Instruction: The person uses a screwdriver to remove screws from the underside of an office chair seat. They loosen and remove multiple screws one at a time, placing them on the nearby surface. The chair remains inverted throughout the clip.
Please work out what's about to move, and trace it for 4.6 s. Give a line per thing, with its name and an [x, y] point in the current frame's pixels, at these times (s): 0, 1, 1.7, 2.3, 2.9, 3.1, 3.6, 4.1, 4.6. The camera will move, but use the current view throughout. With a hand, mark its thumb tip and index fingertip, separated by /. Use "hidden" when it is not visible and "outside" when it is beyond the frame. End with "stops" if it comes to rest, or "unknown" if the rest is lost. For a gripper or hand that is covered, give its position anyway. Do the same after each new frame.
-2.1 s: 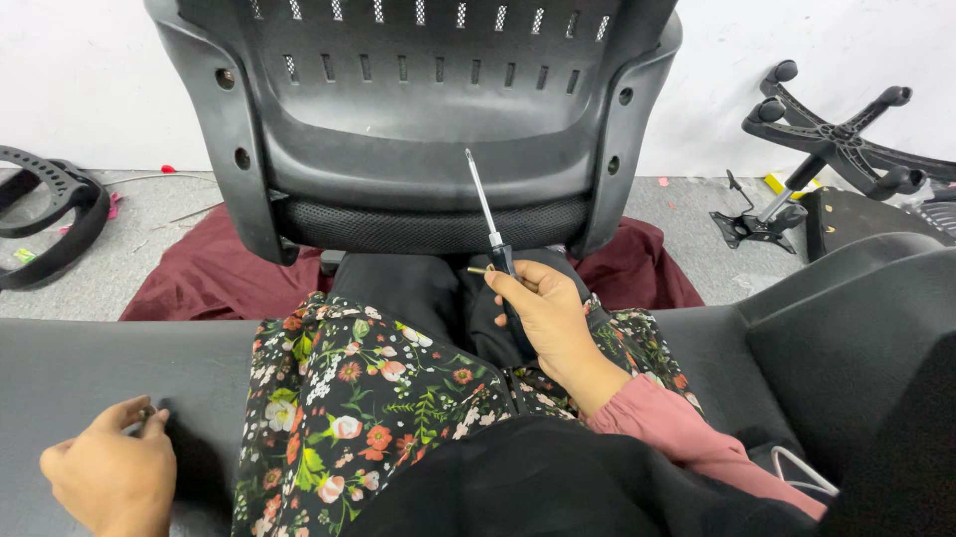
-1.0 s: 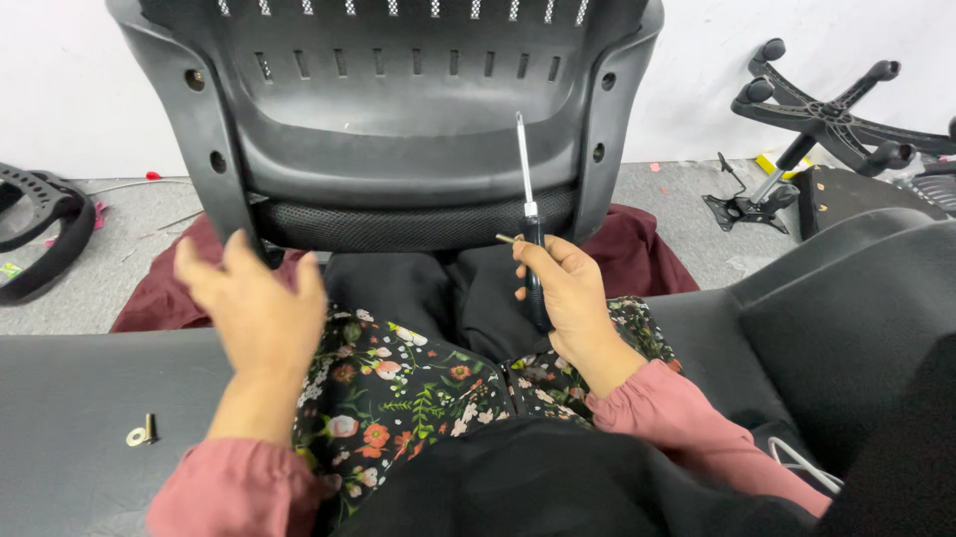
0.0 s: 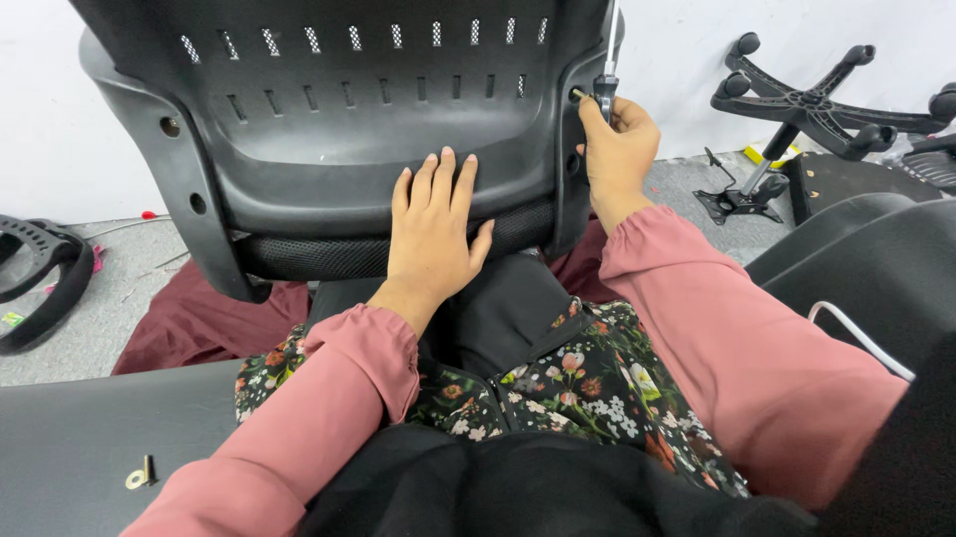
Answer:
black-handled screwdriver: [605, 90] [602, 85] [598, 163] [532, 207] [546, 209] [548, 211] [557, 209] [559, 224] [610, 222]
left hand: [489, 227]/[468, 156] [486, 229]/[467, 159] [485, 228]/[466, 157] [484, 94]/[496, 105] [492, 71]/[498, 81] [488, 69]/[494, 77] [480, 83]/[498, 88] [484, 114]/[493, 112] [450, 124]/[486, 122]
right hand: [587, 97]/[591, 101] [571, 95]/[580, 105] [603, 164]/[585, 170] [542, 231]/[524, 214] [575, 213]/[525, 228] [579, 216]/[526, 236] [591, 209]/[547, 234] [588, 223]/[569, 267] [641, 219]/[630, 262]

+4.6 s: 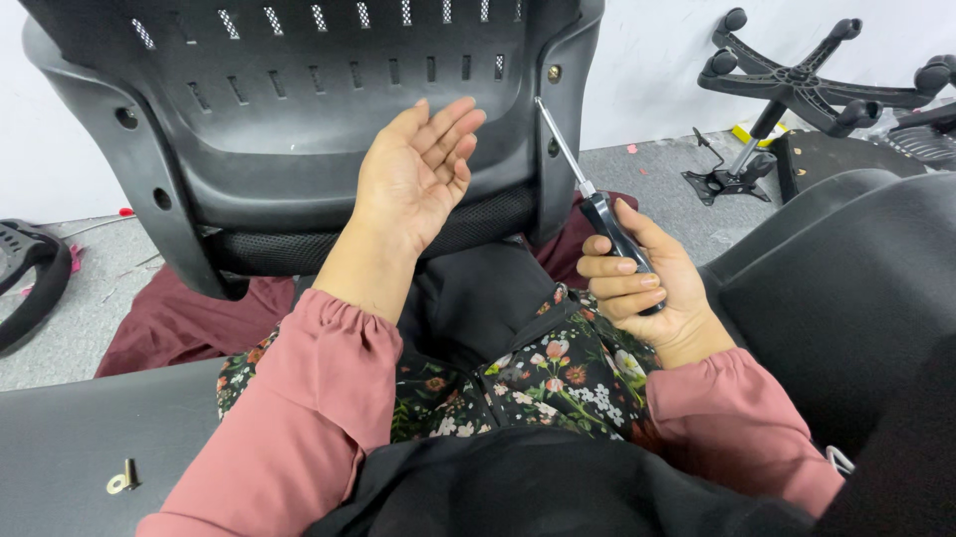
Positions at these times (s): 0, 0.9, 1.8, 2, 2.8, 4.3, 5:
black-handled screwdriver: [593, 206] [585, 153] [586, 150] [595, 146] [598, 127] [585, 143] [584, 135]
left hand: [425, 109]/[464, 106] [476, 206]/[447, 133] [474, 208]/[447, 135] [475, 208]/[448, 135] [473, 208]/[446, 134] [577, 98]/[573, 139] [575, 100]/[572, 133]
right hand: [625, 202]/[614, 246] [610, 155]/[574, 176] [612, 151]/[568, 167] [628, 150]/[577, 153] [640, 134]/[600, 142] [612, 134]/[583, 153] [573, 161]/[603, 125]

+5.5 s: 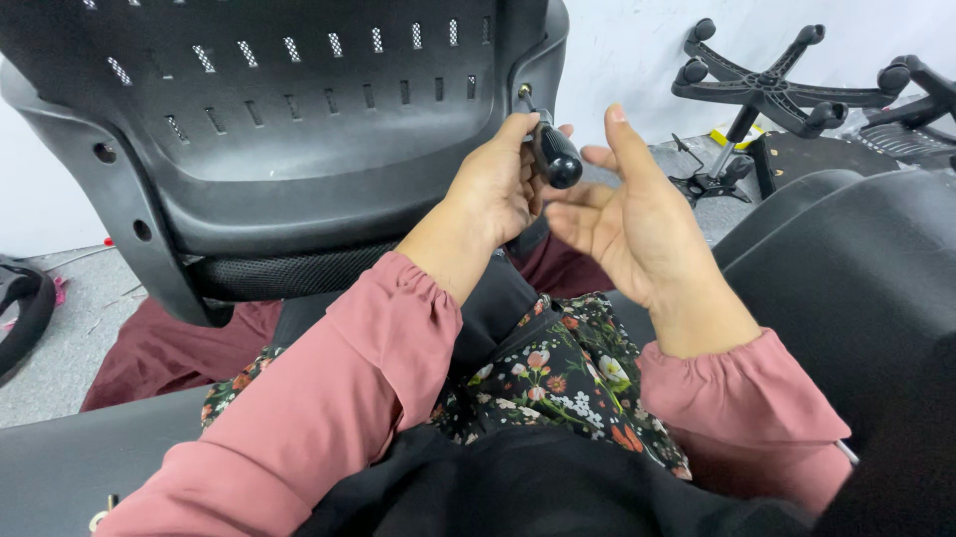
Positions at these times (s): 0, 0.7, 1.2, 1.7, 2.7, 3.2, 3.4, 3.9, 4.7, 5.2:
black-handled screwdriver: [550, 145] [574, 145] [551, 152] [551, 140] [550, 145] [542, 162] [540, 162] [537, 150] [551, 156] [538, 149]
left hand: [535, 114]/[564, 135] [555, 116]/[559, 138] [555, 100]/[559, 139] [541, 99]/[563, 136] [542, 99]/[546, 120] [540, 101]/[561, 127] [543, 98]/[550, 124] [527, 102]/[552, 135] [548, 110]/[553, 142] [525, 109]/[544, 126]
right hand: [611, 124]/[574, 156] [570, 158]/[577, 134] [543, 177]/[562, 141] [539, 174]/[570, 140] [549, 189]/[569, 132] [531, 204]/[545, 151] [529, 209]/[546, 140] [535, 189]/[548, 147] [540, 197]/[557, 138] [529, 195]/[556, 146]

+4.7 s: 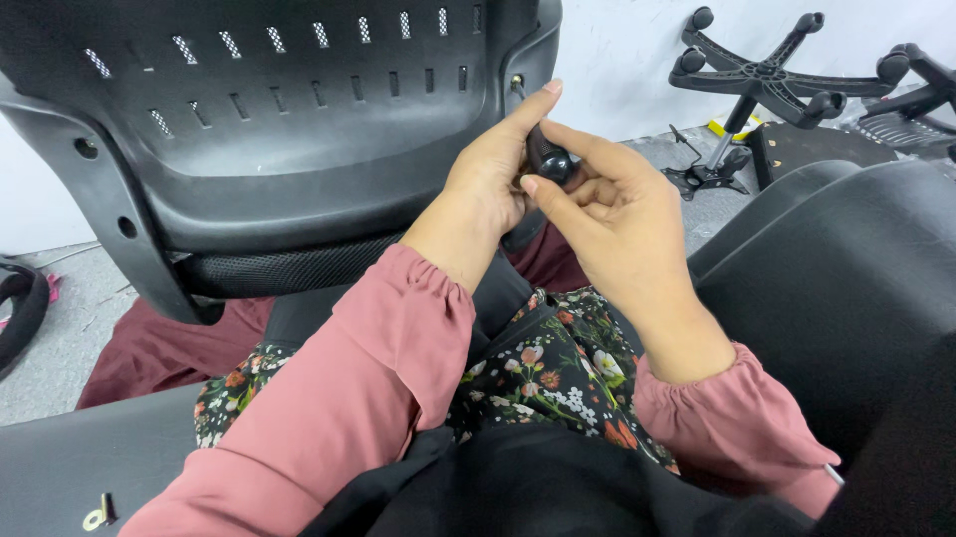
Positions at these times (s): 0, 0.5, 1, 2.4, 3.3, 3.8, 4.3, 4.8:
left hand: [541, 101]/[546, 133] [517, 100]/[537, 117] [523, 88]/[536, 112] [523, 90]/[531, 115] [530, 109]/[540, 122] [542, 85]/[545, 110] [541, 89]/[546, 118] [522, 84]/[568, 105]
right hand: [533, 189]/[550, 129] [521, 188]/[548, 137] [534, 177]/[559, 125] [523, 197]/[552, 129] [548, 175]/[572, 119] [545, 178]/[560, 111] [531, 209]/[531, 150] [572, 152]/[560, 120]

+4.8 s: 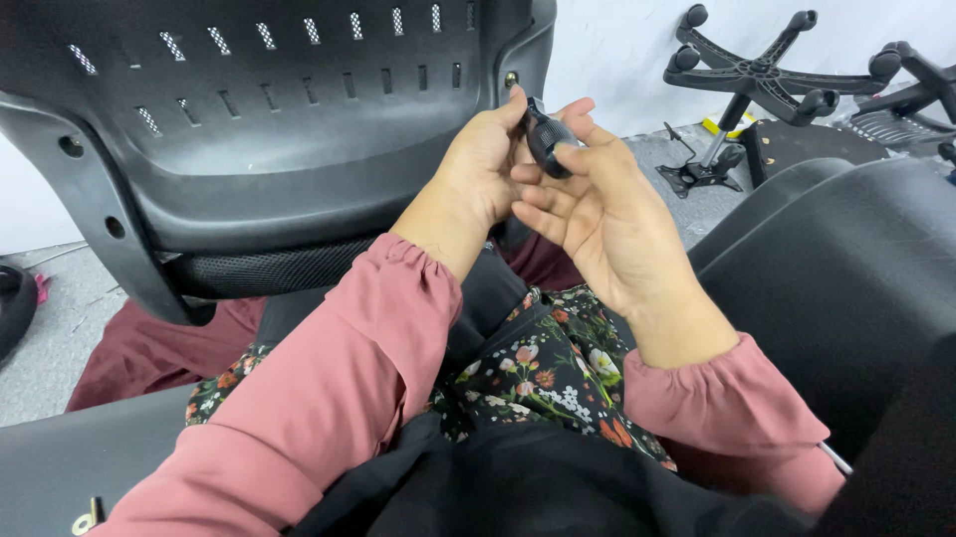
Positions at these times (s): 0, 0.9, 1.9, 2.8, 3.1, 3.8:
black-handled screwdriver: [542, 134] [535, 159] [542, 144] [561, 149] [568, 147] [566, 156]
left hand: [520, 80]/[567, 102] [531, 90]/[547, 129] [524, 96]/[540, 113] [542, 117]/[550, 129] [549, 115]/[560, 130] [555, 112]/[558, 135]
right hand: [571, 149]/[559, 117] [523, 208]/[528, 145] [534, 183]/[557, 122] [567, 174]/[596, 140] [568, 170]/[593, 141] [556, 177]/[575, 139]

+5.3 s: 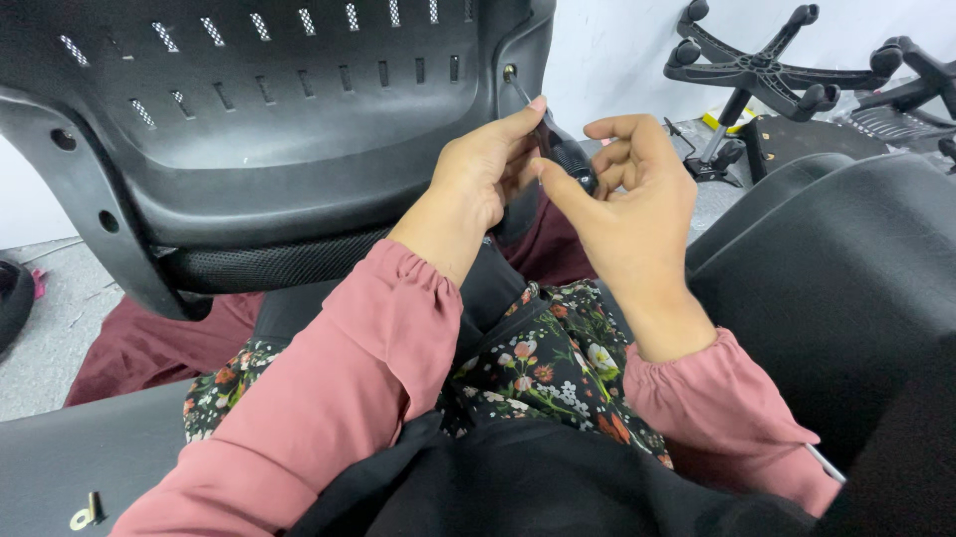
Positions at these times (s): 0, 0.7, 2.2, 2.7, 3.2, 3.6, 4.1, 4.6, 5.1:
black-handled screwdriver: [556, 145] [558, 134] [564, 127] [562, 143] [577, 144] [576, 137] [590, 146] [574, 149] [562, 161]
left hand: [541, 97]/[541, 124] [539, 105]/[542, 118] [547, 91]/[562, 108] [567, 103]/[559, 126] [565, 104]/[569, 132] [549, 89]/[553, 132] [562, 93]/[575, 127] [533, 87]/[546, 117] [93, 90]/[32, 124]
right hand: [543, 164]/[591, 135] [563, 148]/[579, 141] [588, 127]/[598, 131] [570, 152]/[571, 143] [603, 135]/[576, 136] [578, 169]/[583, 128] [597, 138]/[598, 136] [614, 138]/[582, 143] [558, 183]/[564, 157]

